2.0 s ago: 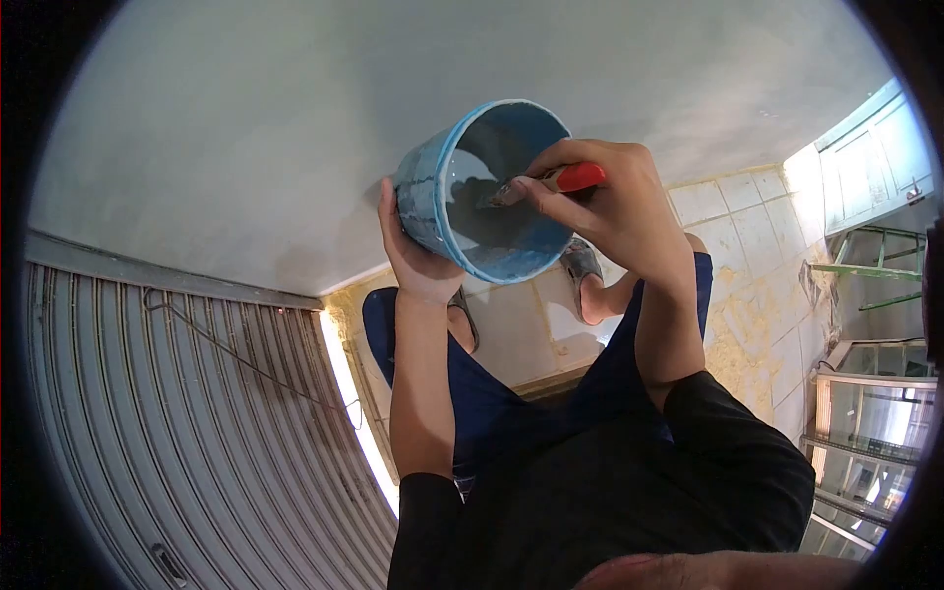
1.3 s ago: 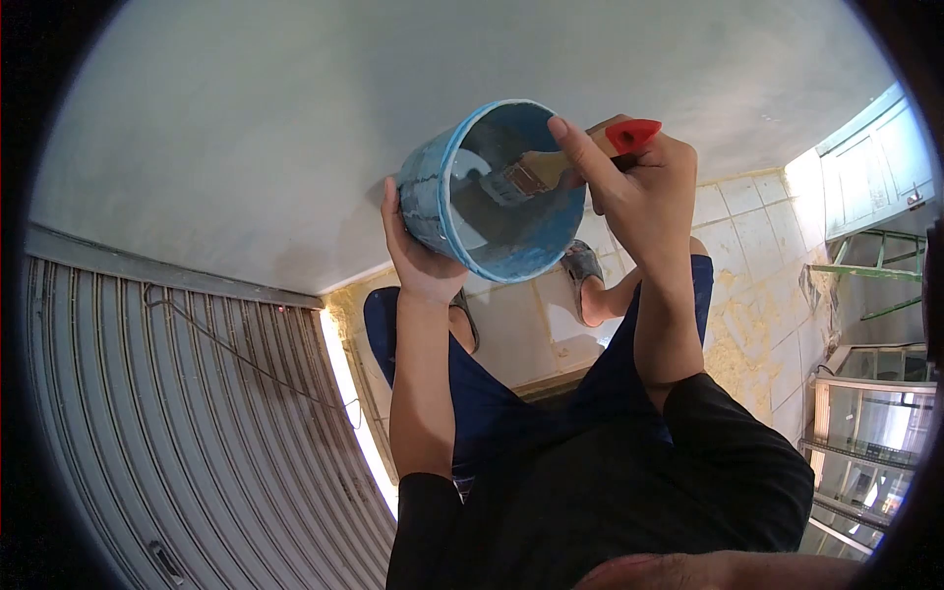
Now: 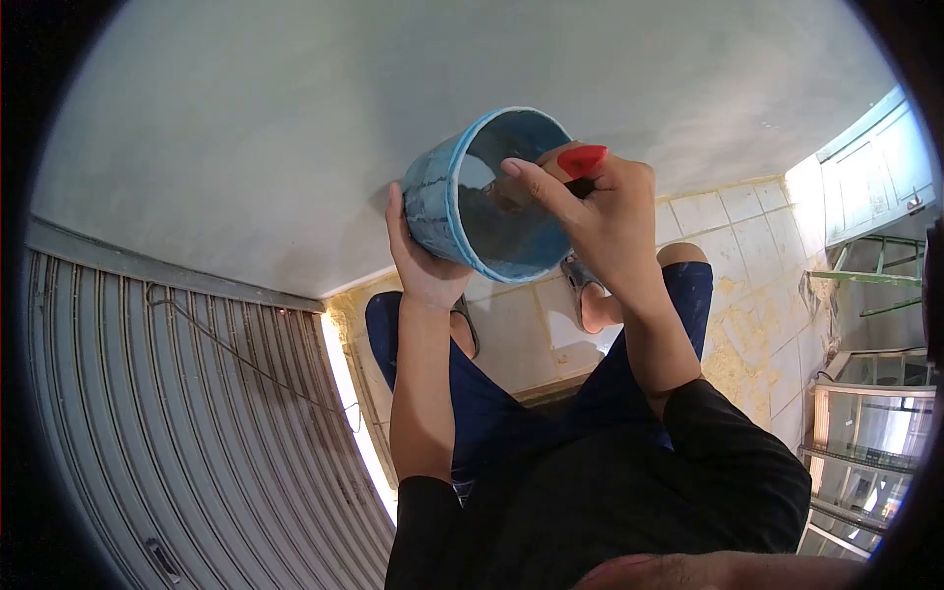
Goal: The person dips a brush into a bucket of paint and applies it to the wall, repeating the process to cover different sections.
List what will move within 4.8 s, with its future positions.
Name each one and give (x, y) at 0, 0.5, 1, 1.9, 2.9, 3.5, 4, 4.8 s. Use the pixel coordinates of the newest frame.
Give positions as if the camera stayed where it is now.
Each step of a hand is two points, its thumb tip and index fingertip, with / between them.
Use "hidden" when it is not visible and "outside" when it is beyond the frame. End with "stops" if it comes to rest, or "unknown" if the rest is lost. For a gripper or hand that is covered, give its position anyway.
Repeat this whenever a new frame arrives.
blue plastic paint bucket: (493, 195) (491, 195) (491, 194) (489, 188) (515, 184) (571, 224) (583, 225) (578, 226)
wooden paintbrush with red handle tip: (540, 177) (537, 177) (539, 172) (538, 168) (591, 198) (660, 255) (656, 255) (645, 266)
left hand: (390, 188)/(444, 169) (390, 190)/(446, 170) (391, 188)/(443, 169) (384, 189)/(443, 165) (409, 186)/(466, 164) (501, 202)/(538, 195) (511, 201)/(551, 196) (503, 203)/(548, 197)
right hand: (516, 175)/(533, 183) (519, 170)/(534, 178) (531, 156)/(544, 167) (538, 144)/(548, 163) (608, 187)/(596, 188) (683, 257)/(661, 264) (679, 261)/(669, 261) (663, 283)/(663, 279)

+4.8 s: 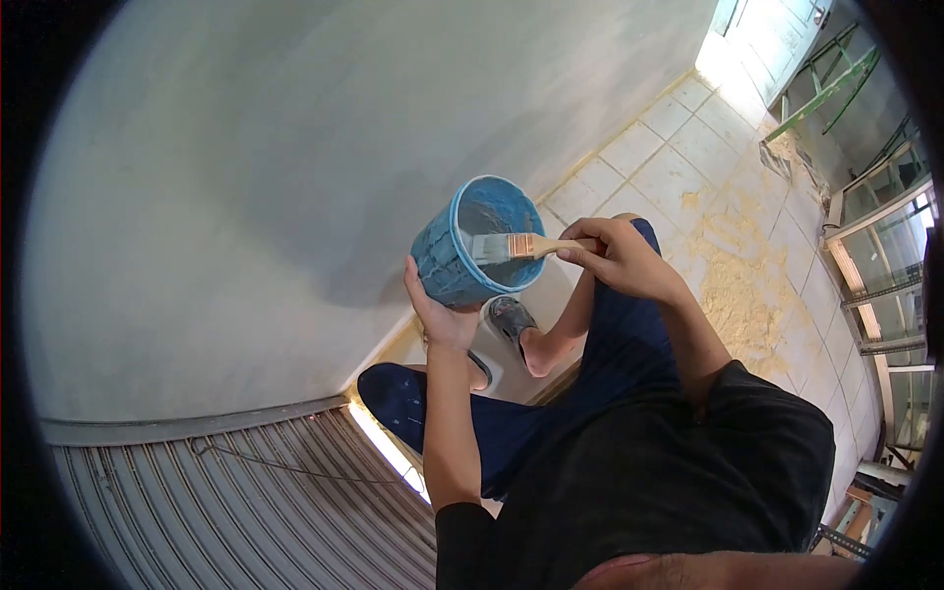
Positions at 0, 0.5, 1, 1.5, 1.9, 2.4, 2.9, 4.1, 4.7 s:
blue plastic paint bucket: (478, 242) (474, 240) (476, 239) (475, 239) (458, 230) (439, 224) (445, 221) (426, 223) (402, 227)
wooden paintbrush with red handle tip: (543, 246) (537, 235) (538, 216) (540, 198) (582, 106) (531, 122) (512, 136) (487, 178) (511, 137)
left hand: (403, 260)/(443, 232) (401, 261)/(444, 233) (401, 261)/(445, 233) (402, 259)/(444, 233) (387, 256)/(423, 229) (377, 251)/(406, 224) (383, 247)/(413, 218) (377, 254)/(406, 223) (362, 266)/(394, 230)
right hand: (564, 253)/(569, 247) (568, 227)/(551, 246) (571, 219)/(557, 246) (574, 207)/(544, 209) (587, 114)/(578, 109) (535, 130)/(530, 126) (527, 144)/(522, 140) (499, 187)/(493, 190) (514, 142)/(511, 143)

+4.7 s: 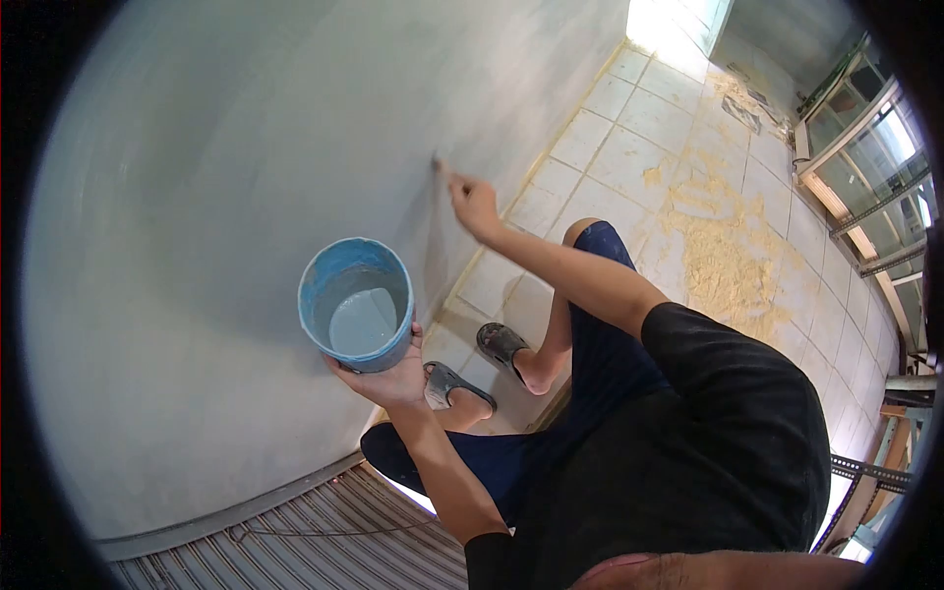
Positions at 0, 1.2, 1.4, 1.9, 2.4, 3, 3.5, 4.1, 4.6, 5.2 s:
blue plastic paint bucket: (357, 304) (326, 408) (325, 404) (327, 403) (328, 407) (326, 411) (328, 414) (321, 431) (320, 427) (316, 439)
wooden paintbrush with red handle tip: (447, 174) (429, 165) (475, 111) (421, 154) (387, 203) (525, 50) (364, 305) (450, 173) (358, 328) (435, 182)
left hand: (329, 353)/(351, 307) (332, 467)/(327, 401) (324, 465)/(326, 398) (328, 465)/(327, 396) (328, 464)/(328, 395) (329, 471)/(327, 401) (332, 471)/(333, 397) (331, 486)/(321, 417) (333, 485)/(323, 411) (332, 497)/(320, 423)
right hand: (450, 179)/(449, 180) (444, 164)/(435, 160) (483, 112)/(480, 109) (413, 158)/(421, 171) (389, 208)/(393, 196) (510, 47)/(524, 57) (374, 311)/(374, 310) (445, 176)/(454, 172) (355, 329)/(361, 327) (438, 191)/(438, 187)

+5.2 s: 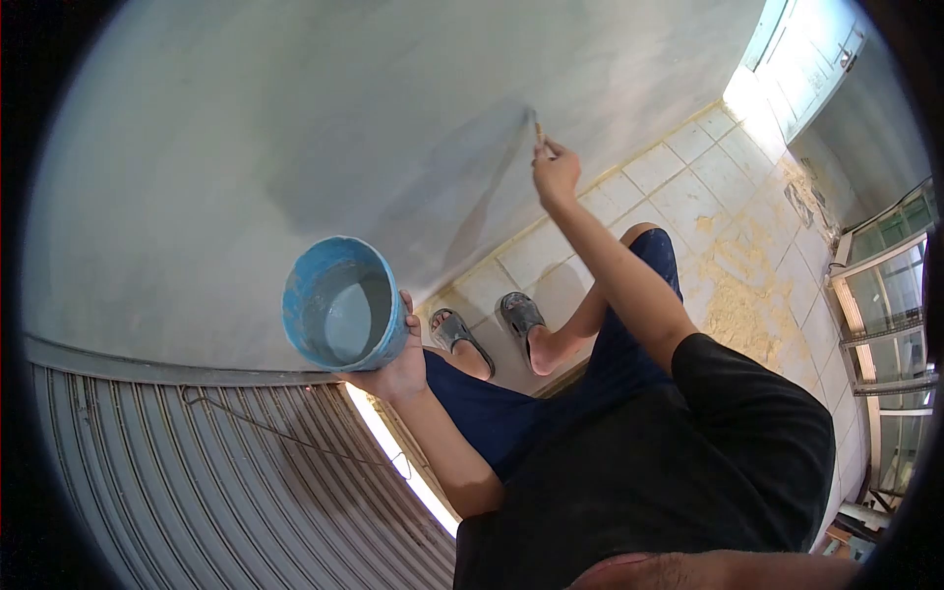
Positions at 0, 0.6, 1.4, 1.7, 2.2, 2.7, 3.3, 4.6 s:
blue plastic paint bucket: (344, 304) (338, 315) (339, 315) (339, 321) (346, 315) (358, 300) (354, 306) (366, 291)
wooden paintbrush with red handle tip: (538, 136) (462, 156) (378, 234) (490, 123) (634, 59) (496, 115) (628, 59) (602, 36)
left hand: (333, 369)/(352, 294) (333, 382)/(343, 303) (333, 381)/(349, 303) (334, 389)/(342, 308) (340, 381)/(346, 307) (346, 364)/(357, 293) (343, 368)/(357, 295) (339, 350)/(364, 282)
right hand: (539, 143)/(538, 142) (461, 156)/(464, 159) (382, 239)/(382, 240) (499, 124)/(496, 126) (625, 54)/(624, 63) (491, 111)/(488, 131) (626, 57)/(625, 60) (603, 54)/(605, 38)

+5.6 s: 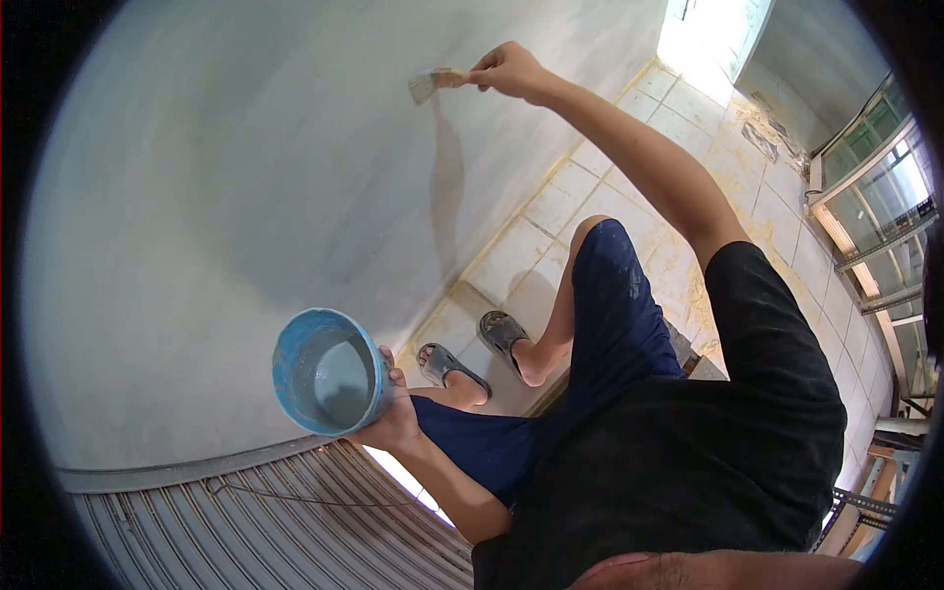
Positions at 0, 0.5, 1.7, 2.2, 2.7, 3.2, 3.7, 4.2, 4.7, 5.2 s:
blue plastic paint bucket: (332, 372) (333, 369) (340, 351) (349, 356) (402, 285) (412, 304) (421, 318) (427, 319) (427, 313) (430, 311)
wooden paintbrush with red handle tip: (450, 78) (537, 26) (509, 59) (469, 269) (540, 225) (456, 307) (363, 357) (380, 333) (416, 315) (424, 322)
left hand: (329, 427)/(336, 355) (322, 423)/(333, 356) (321, 404)/(333, 349) (329, 400)/(335, 345) (328, 329)/(350, 287) (337, 336)/(365, 297) (343, 335)/(374, 312) (344, 329)/(379, 300) stops
right hand: (468, 78)/(472, 80) (532, 26)/(550, 41) (520, 68)/(524, 77) (477, 278)/(484, 279) (554, 224)/(557, 213) (493, 313)/(495, 279) (418, 397)/(380, 376) (435, 388)/(402, 343) (438, 316)/(420, 310) (447, 324)/(437, 318)

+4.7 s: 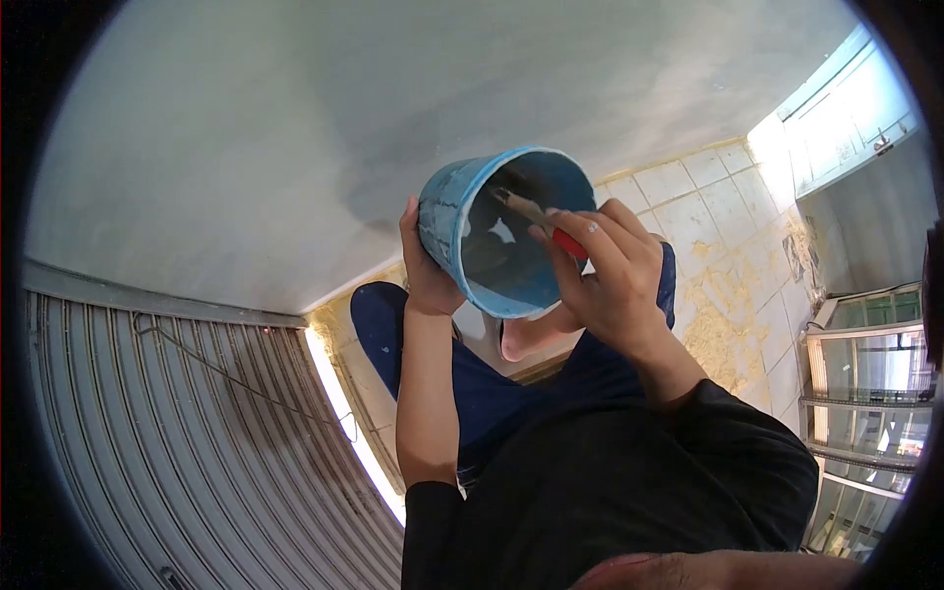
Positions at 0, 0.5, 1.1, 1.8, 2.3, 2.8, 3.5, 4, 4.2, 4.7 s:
blue plastic paint bucket: (506, 230) (508, 229) (502, 238) (502, 244) (506, 239) (516, 248) (514, 231) (508, 223) (506, 221) (506, 212)
wooden paintbrush with red handle tip: (537, 218) (536, 231) (489, 251) (492, 273) (542, 259) (548, 256) (554, 238) (555, 221) (560, 217) (567, 216)
right hand: (552, 233)/(555, 215) (553, 247)/(560, 233) (523, 337)/(525, 274) (545, 337)/(531, 298) (571, 289)/(569, 267) (582, 279)/(570, 259) (565, 249)/(579, 224) (576, 230)/(592, 212) (581, 219)/(595, 200) (594, 207)/(608, 193)

